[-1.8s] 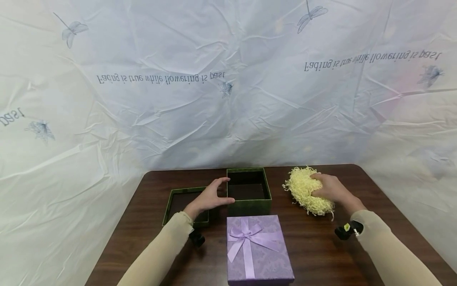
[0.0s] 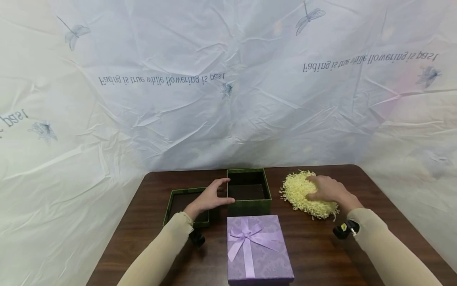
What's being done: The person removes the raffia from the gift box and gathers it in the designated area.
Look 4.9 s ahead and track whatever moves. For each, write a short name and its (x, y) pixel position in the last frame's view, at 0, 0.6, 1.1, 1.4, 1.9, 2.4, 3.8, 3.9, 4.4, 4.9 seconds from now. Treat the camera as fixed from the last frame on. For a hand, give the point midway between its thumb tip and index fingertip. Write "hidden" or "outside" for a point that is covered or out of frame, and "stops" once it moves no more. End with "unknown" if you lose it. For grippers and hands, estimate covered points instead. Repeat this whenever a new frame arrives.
left hand: (234, 190) (233, 190) (226, 191) (222, 196) (222, 207) (224, 217) (229, 235) stops
right hand: (308, 189) (309, 184) (301, 177) (297, 181) (292, 192) (290, 204) (280, 225) (280, 226) (281, 234) (280, 235)

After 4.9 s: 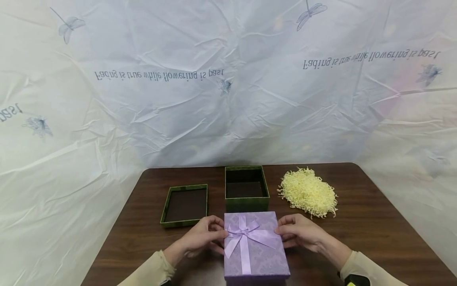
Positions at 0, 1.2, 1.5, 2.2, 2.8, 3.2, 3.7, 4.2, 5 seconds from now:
purple box lid with bow: (255, 244) (254, 240) (254, 240) (254, 238) (253, 229) (253, 218) (249, 204) (247, 194) (247, 183)
left hand: (229, 234) (227, 230) (227, 230) (227, 228) (225, 218) (225, 207) (222, 194) (219, 188) (218, 186)
right hand: (278, 233) (276, 228) (277, 227) (278, 226) (279, 214) (280, 202) (277, 191) (276, 186) (278, 182)

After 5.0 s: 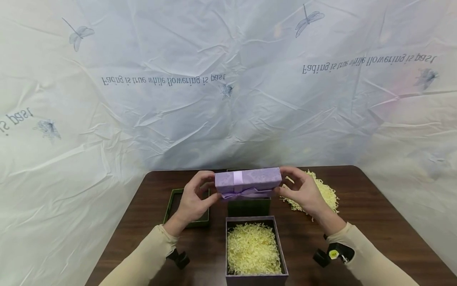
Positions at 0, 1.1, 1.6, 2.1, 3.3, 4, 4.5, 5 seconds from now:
right hand: (278, 183) (287, 170) (279, 177) (276, 177) (276, 180) (278, 179) (277, 179) (270, 183)

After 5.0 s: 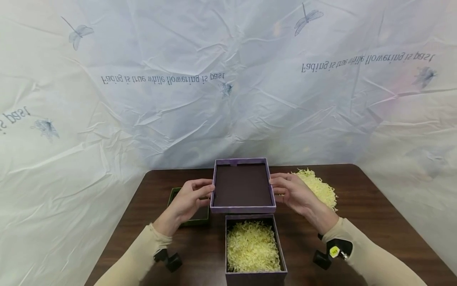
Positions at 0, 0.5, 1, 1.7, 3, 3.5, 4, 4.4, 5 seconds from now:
purple box lid with bow: (242, 185) (218, 197) (201, 215) (182, 235) (176, 248) (175, 255) stops
left hand: (215, 186) (192, 198) (171, 216) (155, 236) unknown
right hand: (269, 181) (247, 195) (228, 213) (206, 234) (194, 250) (197, 257) (190, 257) (198, 237) (215, 219)

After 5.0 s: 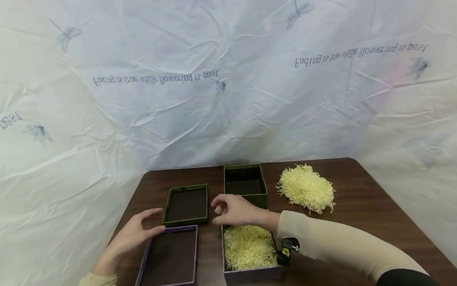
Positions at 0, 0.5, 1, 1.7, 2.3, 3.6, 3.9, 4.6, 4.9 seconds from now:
left hand: (163, 220) (184, 214) (197, 212) (222, 225) (229, 236) stops
right hand: (212, 218) (233, 225) (237, 229) (242, 246) (241, 255) (241, 265) (244, 263) (246, 255) (246, 253)

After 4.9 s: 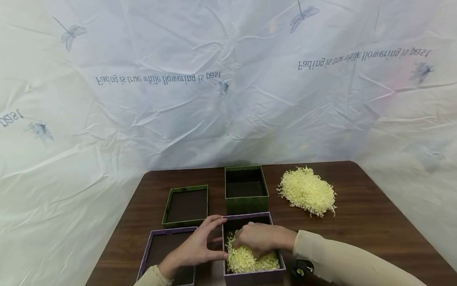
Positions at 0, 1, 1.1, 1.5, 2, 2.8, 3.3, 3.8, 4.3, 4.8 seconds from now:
bunch of yellow raffia: (250, 256) (250, 249) (250, 248) (252, 243) (257, 235) (274, 223) (291, 222) (300, 225) (305, 232) (312, 240)
right hand: (247, 255) (252, 242) (254, 240) (256, 232) (263, 222) (282, 207) (300, 206) (308, 210) (310, 217) (313, 224)

